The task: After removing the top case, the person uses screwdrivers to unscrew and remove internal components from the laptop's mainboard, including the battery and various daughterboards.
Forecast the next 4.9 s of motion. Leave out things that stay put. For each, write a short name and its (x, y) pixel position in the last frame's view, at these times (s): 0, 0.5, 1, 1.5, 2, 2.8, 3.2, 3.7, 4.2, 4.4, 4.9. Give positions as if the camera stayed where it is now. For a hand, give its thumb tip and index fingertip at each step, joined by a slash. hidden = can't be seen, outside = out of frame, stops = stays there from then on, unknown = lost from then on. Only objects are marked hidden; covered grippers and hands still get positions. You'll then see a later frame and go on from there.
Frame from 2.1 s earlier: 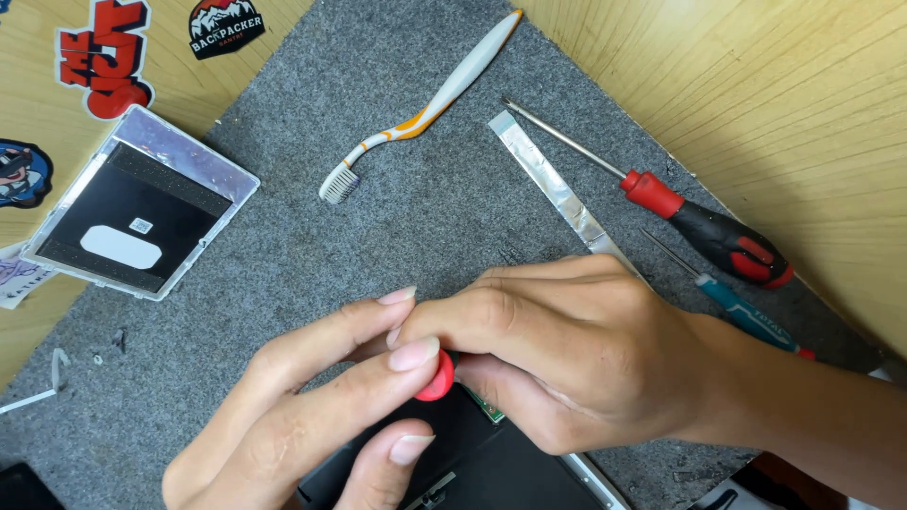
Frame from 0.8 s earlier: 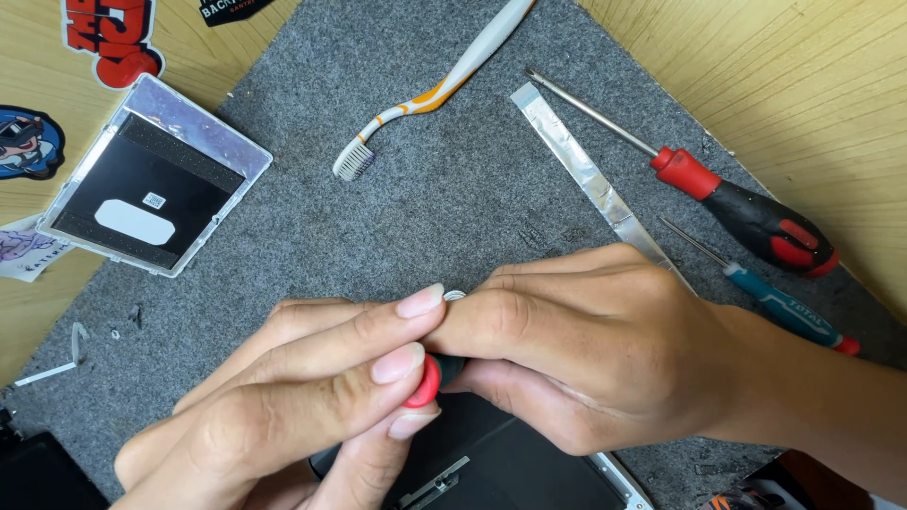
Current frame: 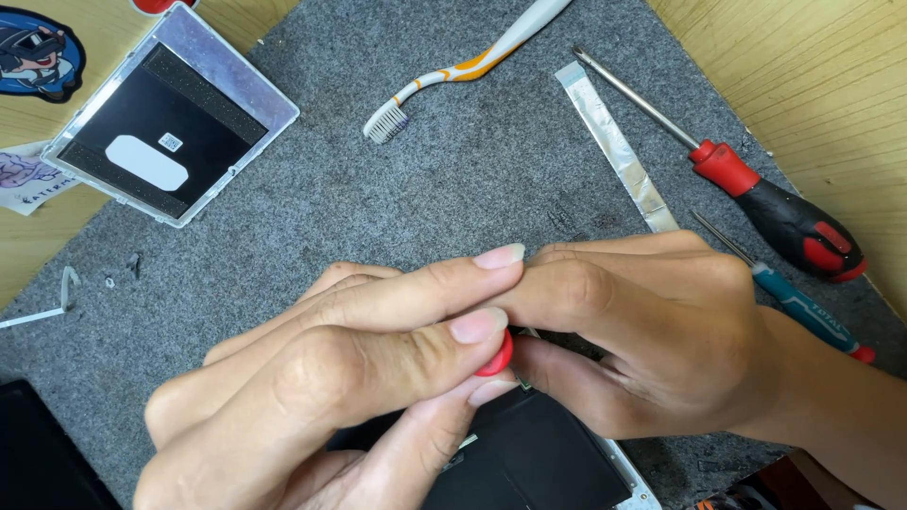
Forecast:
teal precision screwdriver with red cap: (499, 353) (496, 352) (509, 349) (525, 352) (484, 342) (447, 365) (466, 333) (563, 261) (528, 289) (509, 316) (535, 307)
left hand: (432, 371)/(392, 339) (470, 366)/(416, 338) (557, 398)/(481, 376) (547, 465)/(506, 334) (459, 379)/(519, 372) (536, 438)/(439, 360) (490, 464)/(515, 308) (450, 381)/(422, 264) (390, 374)/(466, 285) (444, 400)/(497, 298) (465, 447)/(466, 375)
right hand: (488, 324)/(486, 307) (487, 389)/(511, 288) (494, 347)/(500, 340) (497, 373)/(485, 338) (495, 342)/(483, 313) (492, 405)/(497, 338) (494, 340)/(477, 285) (512, 313)/(508, 273) (495, 325)/(489, 297) (498, 326)/(519, 308) (511, 338)/(523, 327)

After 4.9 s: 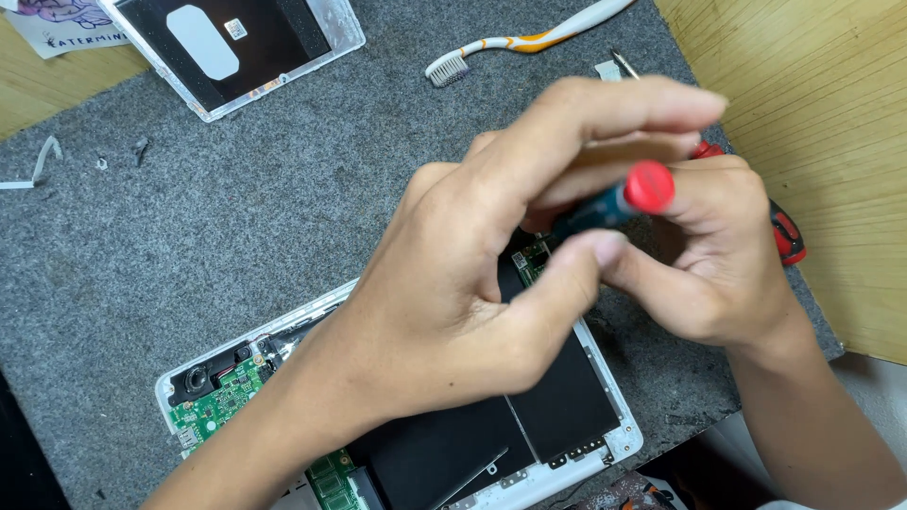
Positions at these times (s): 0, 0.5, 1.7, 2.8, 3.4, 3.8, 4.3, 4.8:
teal precision screwdriver with red cap: (602, 211) (669, 171) (650, 166) outside (724, 318) (754, 351) (858, 294) (650, 212)
left hand: (607, 241)/(653, 146) (551, 125)/(577, 117) (527, 271)/(559, 241) (661, 323)/(664, 320) (554, 313)/(560, 307) (585, 207)/(591, 208) (531, 192)/(537, 188) (513, 202)/(524, 204)
right hand: (574, 238)/(585, 231) (583, 209)/(590, 170) (570, 205)/(572, 177) (895, 347)/(871, 325) (697, 307)/(702, 284) (722, 339)/(715, 301) (781, 289)/(808, 246) (583, 233)/(603, 190)

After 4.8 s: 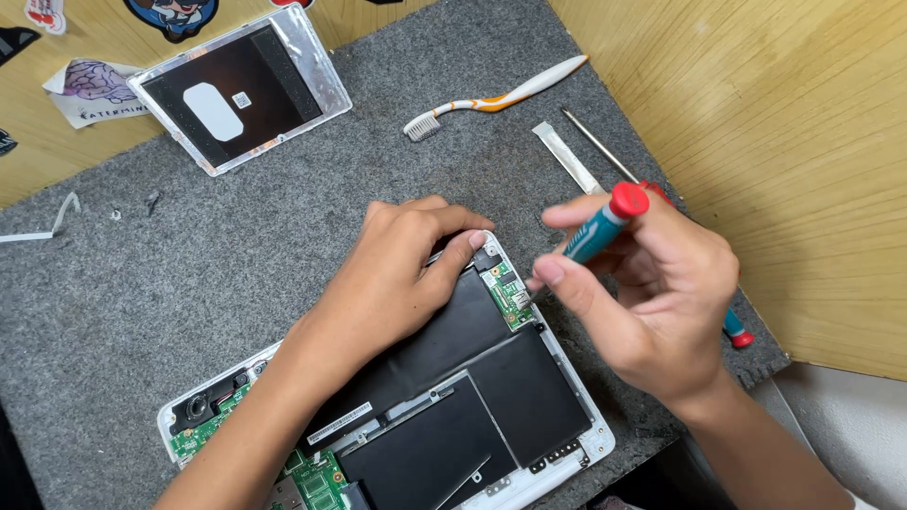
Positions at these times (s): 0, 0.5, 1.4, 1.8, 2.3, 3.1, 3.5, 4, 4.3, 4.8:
teal precision screwdriver with red cap: (590, 238) (569, 270) (572, 282) (573, 288) (561, 308) (574, 284) (539, 287) (552, 305) (585, 293) (627, 242)
left hand: (482, 235)/(494, 237) (475, 224)/(497, 212) (531, 313)/(620, 302) (591, 291)/(551, 312) (572, 309)/(606, 300) (604, 336)/(612, 246) (577, 304)/(545, 283) (576, 340)/(543, 303) (554, 317)/(612, 272) (545, 274)/(559, 232)
right hand: (537, 257)/(551, 222) (518, 281)/(535, 259) (551, 292)/(558, 305) (556, 292)/(582, 311) (547, 316)/(564, 303) (549, 310)/(562, 311) (538, 315)/(518, 270) (543, 334)/(557, 320) (554, 324)/(528, 298) (580, 275)/(579, 243)

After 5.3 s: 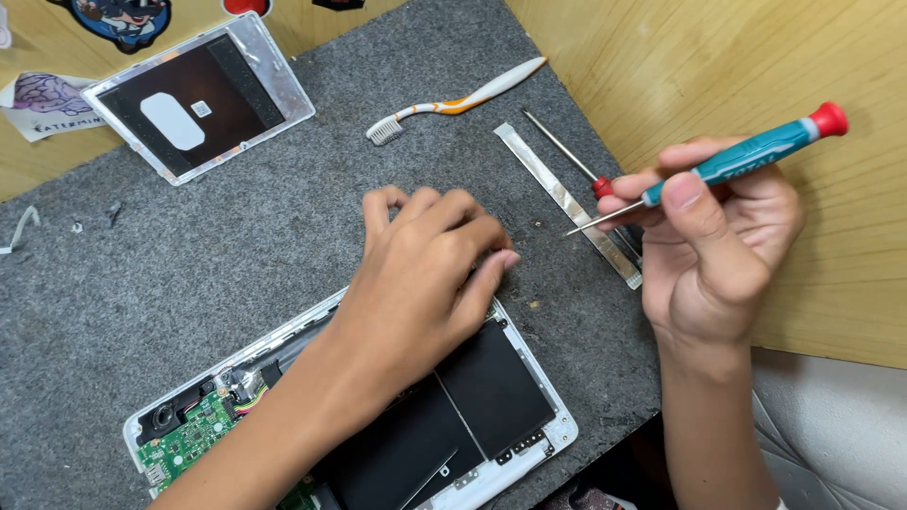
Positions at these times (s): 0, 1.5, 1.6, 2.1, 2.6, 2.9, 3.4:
teal precision screwdriver with red cap: (731, 162) (530, 258) (543, 278) (478, 300) (467, 283) (560, 265) (514, 282)
left hand: (511, 255)/(501, 263) (434, 295)/(458, 271) (432, 299)/(455, 261) (424, 303)/(449, 247) (419, 305)/(424, 275) (428, 306)/(441, 250) (427, 306)/(446, 256)
right hand: (668, 180)/(662, 157) (506, 266)/(489, 253) (486, 282)/(485, 274) (471, 312)/(458, 287) (466, 305)/(472, 287) (515, 285)/(507, 258) (468, 304)/(479, 275)

